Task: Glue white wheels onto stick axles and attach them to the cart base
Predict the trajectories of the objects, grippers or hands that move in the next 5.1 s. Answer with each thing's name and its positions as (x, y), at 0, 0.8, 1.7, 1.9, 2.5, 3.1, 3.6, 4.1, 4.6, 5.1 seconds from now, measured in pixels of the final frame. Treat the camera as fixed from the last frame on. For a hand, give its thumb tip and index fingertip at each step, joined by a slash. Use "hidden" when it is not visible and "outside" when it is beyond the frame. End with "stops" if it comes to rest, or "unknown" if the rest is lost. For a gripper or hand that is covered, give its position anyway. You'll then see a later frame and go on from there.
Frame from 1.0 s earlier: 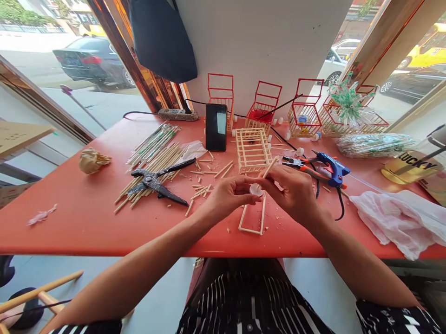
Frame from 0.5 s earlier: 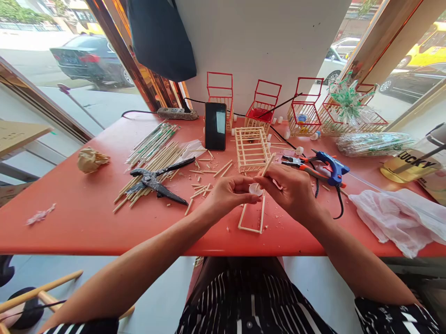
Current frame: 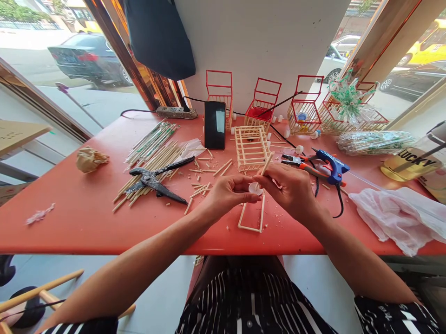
white plastic cap wheel: (256, 188) (256, 189) (255, 189) (254, 194) (253, 202) (253, 202) stops
wooden stick axle: (265, 170) (265, 170) (262, 170) (256, 175) (251, 185) (252, 185) (252, 184) (252, 184) (256, 189) (257, 188)
blue hot glue gun: (332, 165) (332, 165) (332, 165) (332, 165) (332, 165) (334, 167) (334, 166) (332, 165) (328, 185) (300, 192)
left hand: (264, 197)/(261, 183) (264, 197)/(262, 184) (253, 178)/(255, 166) (257, 181)/(257, 175) (254, 186)/(249, 186) (254, 187)/(250, 187) (253, 185)/(250, 187) (255, 184)/(251, 187) (256, 190)/(256, 193) (255, 190)/(256, 195)
right hand: (255, 176)/(268, 188) (256, 176)/(268, 189) (253, 176)/(261, 187) (249, 182)/(261, 191) (321, 143)/(312, 154) (331, 163)/(341, 183) unknown

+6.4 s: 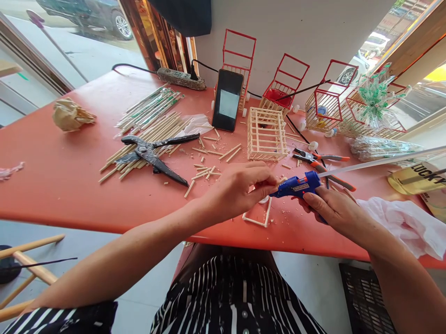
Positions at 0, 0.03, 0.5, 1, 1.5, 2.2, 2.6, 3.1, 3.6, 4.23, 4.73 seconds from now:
blue hot glue gun: (301, 186) (301, 187) (303, 187) (304, 188) (306, 188) (300, 193) (301, 190) (301, 190) (301, 192) (302, 193) (318, 191)
right hand: (302, 190)/(307, 210) (302, 190)/(307, 210) (304, 192)/(311, 210) (305, 193)/(312, 211) (309, 192)/(310, 210) (300, 199)/(307, 215) (301, 196)/(308, 212) (299, 196)/(305, 211) (300, 199)/(309, 213) (302, 200)/(310, 215) (321, 194)/(309, 214)

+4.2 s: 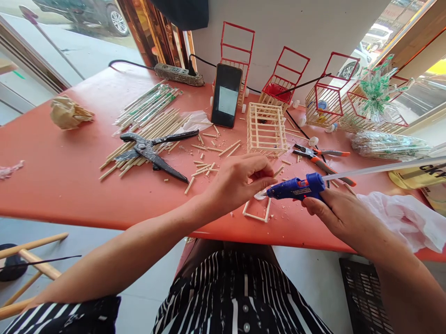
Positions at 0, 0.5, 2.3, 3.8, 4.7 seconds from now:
white plastic cap wheel: (260, 195) (260, 194) (263, 195) (272, 179) (273, 179)
wooden stick axle: (273, 178) (273, 178) (273, 179) (299, 162) (304, 164)
blue hot glue gun: (302, 188) (318, 186) (354, 165) stops
left hand: (273, 179)/(268, 183) (274, 178)/(269, 182) (274, 180)/(269, 184) (278, 189)/(278, 171) (280, 190)/(279, 175)
right hand: (302, 195)/(310, 210) (322, 188)/(309, 209) unknown

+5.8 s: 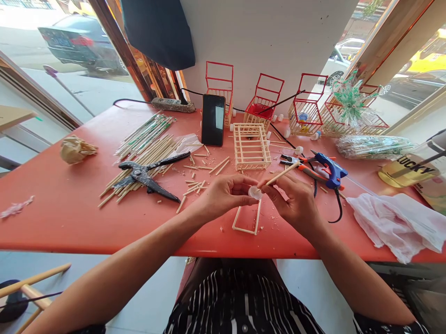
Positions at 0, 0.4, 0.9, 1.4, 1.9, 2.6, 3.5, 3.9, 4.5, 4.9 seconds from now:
white plastic cap wheel: (255, 193) (257, 191) (266, 182) (260, 188) (257, 178) (249, 178) (246, 183) (248, 179) (244, 175) (241, 173)
wooden stick axle: (280, 175) (287, 170) (279, 170) (271, 173) (294, 168) (279, 193) (279, 199) (280, 200) (273, 197) (271, 194)
left hand: (262, 201)/(261, 188) (261, 207)/(263, 178) (258, 188)/(253, 176) (264, 190)/(251, 185) (256, 181)/(259, 176) (251, 176)/(257, 183) (244, 167)/(239, 173) (245, 164)/(250, 176) (248, 171)/(250, 170) (244, 170)/(247, 166)
right hand: (264, 186)/(260, 191) (268, 181)/(264, 186) (271, 172)/(270, 176) (265, 175)/(263, 180) (273, 173)/(268, 174) (262, 188)/(251, 185) (260, 193)/(251, 190) (263, 192)/(251, 188) (263, 191)/(250, 182) (299, 158)/(286, 161)

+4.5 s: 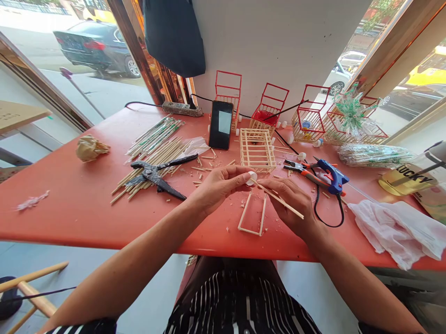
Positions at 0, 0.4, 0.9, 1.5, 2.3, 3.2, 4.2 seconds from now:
white plastic cap wheel: (252, 178) (249, 176) (252, 173) (254, 173) (258, 171) (356, 131) (384, 157)
wooden stick axle: (279, 199) (277, 197) (270, 198) (270, 198) (264, 191) (332, 169) (356, 182)
left hand: (256, 174)/(257, 174) (253, 173)/(254, 170) (258, 176)/(253, 170) (259, 175)/(255, 171) (257, 177)/(260, 165) (269, 155)/(256, 179) (309, 134)/(314, 134)
right hand: (269, 194)/(257, 184) (304, 163)/(291, 166) (266, 197)/(263, 211) (265, 197)/(266, 213) (259, 196)/(252, 203) (331, 168)/(313, 175) (353, 185)/(333, 189)

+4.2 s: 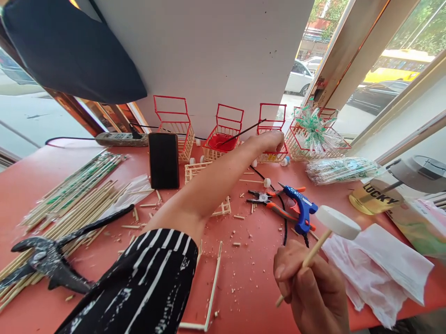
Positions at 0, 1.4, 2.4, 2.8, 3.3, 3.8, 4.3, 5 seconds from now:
white plastic cap wheel: (337, 222) (284, 208) (285, 208) (259, 201) (252, 198) (233, 213) (226, 209) (239, 216)
wooden stick axle: (305, 266) (254, 235) (259, 235) (248, 234) (235, 234) (208, 239) (207, 238) (251, 234)
white plastic cap wheel: hidden (248, 302) hidden hidden (188, 257) (188, 260) (185, 257) (142, 235)
left hand: (273, 153)/(278, 153) (220, 260)/(231, 241) outside (217, 287)/(229, 282) (183, 268)/(199, 246) (182, 258)/(199, 251) (175, 262)/(194, 245) (129, 241)/(153, 220)
right hand: (302, 270)/(276, 281) (247, 234)/(238, 235) (251, 232)/(241, 235) (239, 233)/(239, 236) (223, 236)/(227, 234) (192, 246)/(191, 245) (193, 248)/(193, 248) (254, 244)/(263, 257)

